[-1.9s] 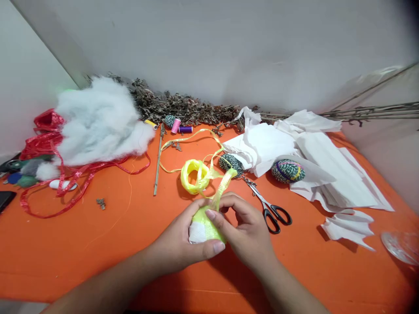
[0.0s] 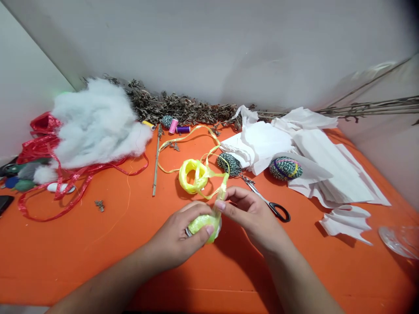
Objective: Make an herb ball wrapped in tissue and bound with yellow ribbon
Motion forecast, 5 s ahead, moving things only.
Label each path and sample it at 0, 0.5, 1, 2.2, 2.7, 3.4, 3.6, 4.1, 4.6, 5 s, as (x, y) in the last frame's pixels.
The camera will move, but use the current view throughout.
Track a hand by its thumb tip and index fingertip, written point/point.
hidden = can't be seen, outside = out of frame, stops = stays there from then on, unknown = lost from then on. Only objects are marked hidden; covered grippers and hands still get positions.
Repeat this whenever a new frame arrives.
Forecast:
tissue herb ball wrapped in yellow ribbon: (204, 227) (204, 225) (208, 230) (211, 234) (211, 238) (208, 227) (202, 229) (208, 233) stops
left hand: (213, 226)/(217, 218) (213, 231)/(214, 212) (212, 245)/(209, 193) (219, 255)/(214, 204) (218, 261)/(217, 223) (217, 246)/(220, 216) (214, 242)/(220, 218) (216, 257)/(214, 201) (214, 244)/(215, 203) (217, 244)/(211, 211)
right hand: (217, 205)/(220, 203) (224, 198)/(224, 197) (220, 200)/(220, 202) (221, 196)/(222, 202) (219, 198)/(222, 204) (219, 211)/(217, 216) (210, 218)/(207, 220) (210, 214)/(213, 213) (207, 215)/(210, 210) (216, 201)/(218, 209)

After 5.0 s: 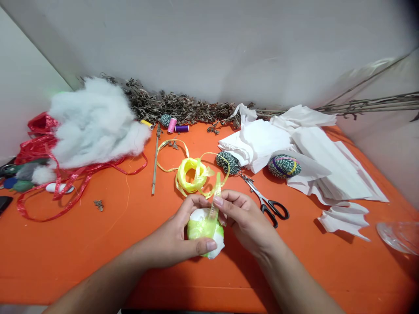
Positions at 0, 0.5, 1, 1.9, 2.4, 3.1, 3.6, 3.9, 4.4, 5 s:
tissue herb ball wrapped in yellow ribbon: (206, 232) (205, 234) (206, 229) (210, 213) (205, 221) (206, 224) (204, 225) (202, 218) stops
left hand: (216, 241)/(210, 209) (216, 245)/(211, 223) (218, 245)/(207, 212) (213, 233)/(204, 188) (214, 230)/(209, 205) (211, 223)/(212, 211) (211, 222)/(216, 211) (207, 213)/(210, 203) (205, 210)/(209, 202) (209, 218)/(212, 203)
right hand: (214, 199)/(217, 207) (218, 195)/(218, 197) (214, 193)/(220, 195) (215, 193)/(219, 192) (207, 207)/(211, 203) (218, 195)/(218, 192) (217, 193)/(227, 193) (207, 206)/(209, 199) (210, 204)/(211, 202) (213, 205)/(212, 203)

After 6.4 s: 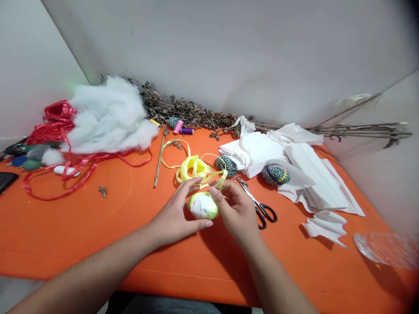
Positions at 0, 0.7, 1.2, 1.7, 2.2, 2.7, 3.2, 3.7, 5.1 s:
left hand: (211, 224)/(204, 181) (209, 218)/(195, 184) (211, 222)/(199, 188) (210, 218)/(207, 188) (212, 221)/(209, 194) (212, 230)/(210, 195) (206, 228)/(199, 174) (208, 231)/(198, 172) (211, 219)/(213, 205)
right hand: (212, 191)/(209, 190) (216, 219)/(210, 213) (214, 209)/(208, 207) (205, 201)/(205, 204) (208, 197)/(210, 196) (214, 189)/(218, 191) (205, 195)/(210, 198) (204, 196)/(209, 200) (214, 194)/(220, 194)

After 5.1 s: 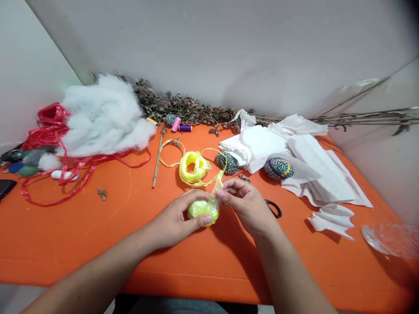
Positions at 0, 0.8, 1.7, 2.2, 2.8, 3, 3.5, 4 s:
left hand: (212, 218)/(214, 203) (213, 228)/(213, 204) (212, 225)/(211, 195) (215, 229)/(216, 192) (209, 207)/(214, 190) (210, 207)/(216, 190) (210, 203)/(216, 193) (211, 210)/(210, 195)
right hand: (215, 193)/(220, 192) (211, 191)/(215, 193) (205, 204)/(206, 203) (205, 202)/(213, 197) (213, 193)/(215, 190) (213, 191)/(216, 190) (215, 194)/(216, 196) (210, 191)/(213, 192)

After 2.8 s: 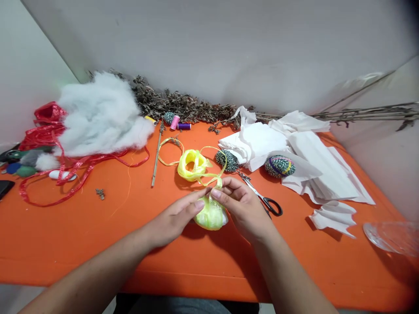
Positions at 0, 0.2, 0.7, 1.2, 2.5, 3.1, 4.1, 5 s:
tissue herb ball wrapped in yellow ribbon: (210, 214) (211, 213) (207, 211) (207, 210) (210, 229) (211, 226) (214, 229) (214, 215)
left hand: (208, 207)/(214, 189) (209, 206)/(215, 189) (209, 203)/(216, 192) (211, 209)/(210, 194) (217, 254)/(213, 199) (214, 250)/(215, 203) (209, 251)/(221, 226) (208, 232)/(219, 207)
right hand: (213, 193)/(214, 189) (213, 190)/(216, 189) (214, 193)/(216, 195) (210, 190)/(213, 192) (216, 190)/(219, 188) (220, 194)/(225, 191) (216, 194)/(221, 193) (218, 189)/(222, 190)

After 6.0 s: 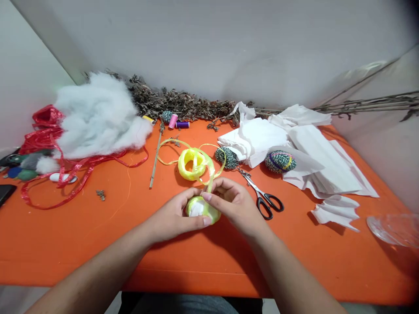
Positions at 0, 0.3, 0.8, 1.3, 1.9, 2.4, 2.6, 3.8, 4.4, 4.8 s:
tissue herb ball wrapped in yellow ribbon: (202, 210) (204, 214) (203, 214) (205, 214) (209, 216) (209, 207) (207, 212) (210, 216) (209, 211) (200, 204)
thin wooden stick: (156, 155) (156, 155) (163, 157) (165, 158) (168, 159) (168, 159) (170, 159) (177, 161) (178, 162) (180, 164)
left hand: (214, 219)/(210, 202) (211, 209)/(211, 202) (215, 224)/(211, 198) (213, 226)/(212, 212) (212, 236)/(210, 185) (214, 233)/(203, 177) (217, 227)/(211, 190) (215, 234)/(214, 201) (211, 229)/(210, 198) (212, 221)/(208, 187)
right hand: (203, 195)/(209, 195) (199, 199)/(206, 197) (206, 194)/(209, 191) (214, 190)/(216, 190) (216, 190)/(218, 190) (207, 192)/(216, 191) (202, 201)/(213, 200) (217, 199)/(219, 188) (210, 196)/(216, 191) (203, 201)/(210, 198)

